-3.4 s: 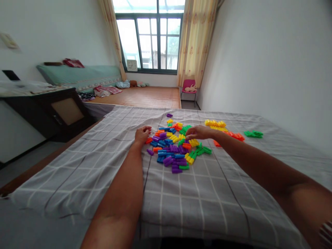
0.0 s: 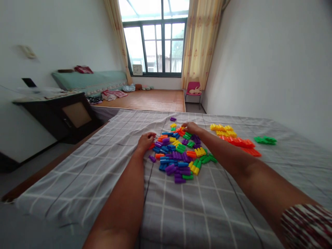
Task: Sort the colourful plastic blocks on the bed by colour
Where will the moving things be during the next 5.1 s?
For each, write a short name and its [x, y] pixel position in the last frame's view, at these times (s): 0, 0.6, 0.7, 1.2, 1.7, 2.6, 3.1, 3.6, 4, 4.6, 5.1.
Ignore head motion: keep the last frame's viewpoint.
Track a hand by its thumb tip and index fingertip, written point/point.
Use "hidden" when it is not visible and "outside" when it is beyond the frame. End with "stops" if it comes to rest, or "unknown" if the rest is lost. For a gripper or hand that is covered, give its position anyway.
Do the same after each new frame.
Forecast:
yellow plastic block: [183, 129] [184, 129] [184, 129] [184, 129] [187, 126] [220, 125] hidden hidden hidden hidden hidden
yellow plastic block: [173, 125] [173, 125] [173, 125] [173, 125] [173, 125] [173, 125] [173, 125] [174, 126] [188, 126] [224, 129] hidden
right hand: [183, 130]/[181, 127] [187, 131]/[185, 127] [184, 132]/[182, 128] [185, 133]/[180, 127] [188, 130]/[184, 126] [222, 128]/[218, 124] [203, 122]/[199, 120] [177, 129]/[172, 126] [189, 130]/[186, 125] [222, 133]/[223, 130] [195, 134]/[193, 133]

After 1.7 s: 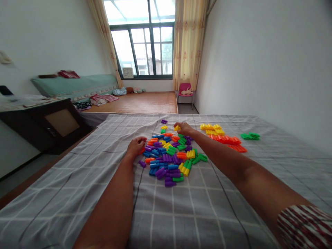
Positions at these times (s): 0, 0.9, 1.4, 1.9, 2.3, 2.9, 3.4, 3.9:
yellow plastic block: [177, 128] [209, 125] hidden hidden hidden hidden hidden hidden
yellow plastic block: [164, 127] [164, 127] [164, 127] [166, 129] [179, 128] [213, 128] hidden hidden
right hand: [179, 131]/[175, 127] [212, 127]/[207, 123] [193, 123]/[189, 121] [168, 132]/[163, 128] [180, 131]/[177, 127] [211, 132]/[212, 129] [186, 136]/[183, 135] [168, 149]/[168, 144]

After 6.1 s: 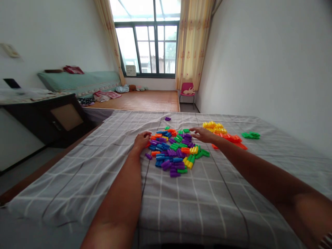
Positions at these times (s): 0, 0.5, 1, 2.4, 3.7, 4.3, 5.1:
yellow plastic block: [165, 138] [165, 138] [166, 138] [203, 122] hidden hidden hidden
wide yellow plastic block: [194, 150] [194, 150] [194, 150] [194, 150] [190, 144] [204, 127] hidden
right hand: [191, 137]/[188, 132] [174, 134]/[171, 134] [165, 143]/[162, 138] [203, 121]/[201, 118] [192, 148]/[188, 143] [203, 129]/[203, 126] [195, 152]/[192, 150]

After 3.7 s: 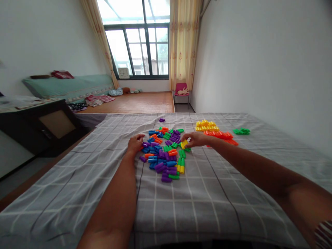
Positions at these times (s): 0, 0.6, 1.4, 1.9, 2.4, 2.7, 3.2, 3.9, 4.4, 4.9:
wide yellow plastic block: [184, 144] [197, 127] hidden hidden hidden hidden hidden hidden hidden hidden
wide purple plastic block: [174, 139] [174, 139] [174, 139] [174, 139] [174, 139] [174, 139] [174, 139] [174, 139] [175, 144] [249, 144]
long purple plastic block: hidden hidden hidden hidden hidden [153, 139] [147, 145] stops
left hand: [142, 139]/[145, 136] [142, 139]/[145, 137] [145, 136]/[150, 133] [165, 131]/[166, 126] [168, 138]/[171, 135] [152, 140]/[155, 138] [137, 143]/[139, 140] [139, 145]/[141, 141] stops
right hand: [186, 147]/[182, 143] [197, 128]/[196, 125] [189, 152]/[186, 150] [195, 148]/[191, 147] [196, 149]/[191, 149] [196, 150]/[191, 149] [196, 150]/[192, 149] [185, 146]/[183, 145] [177, 145]/[173, 145] [255, 143]/[253, 143]

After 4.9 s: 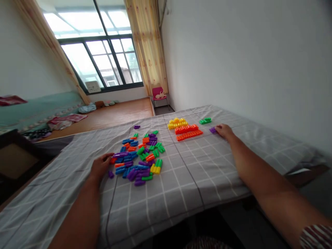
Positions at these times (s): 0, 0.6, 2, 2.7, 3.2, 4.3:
green plastic block: [154, 151] [154, 151] [154, 151] [160, 130] [208, 113] [202, 121]
right hand: [215, 128]/[215, 128] [210, 133]/[213, 129] [160, 147]/[159, 147] [160, 133]/[159, 131] [206, 116]/[208, 113] [200, 119]/[204, 118]

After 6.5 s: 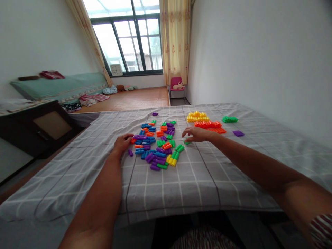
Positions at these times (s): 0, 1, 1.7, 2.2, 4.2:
wide green plastic block: [188, 141] [186, 138] [234, 108] [238, 120] [240, 120]
right hand: [185, 144]/[182, 140] [188, 145]/[182, 135] [229, 111]/[232, 109] [241, 117]/[243, 118] [247, 121]/[246, 118]

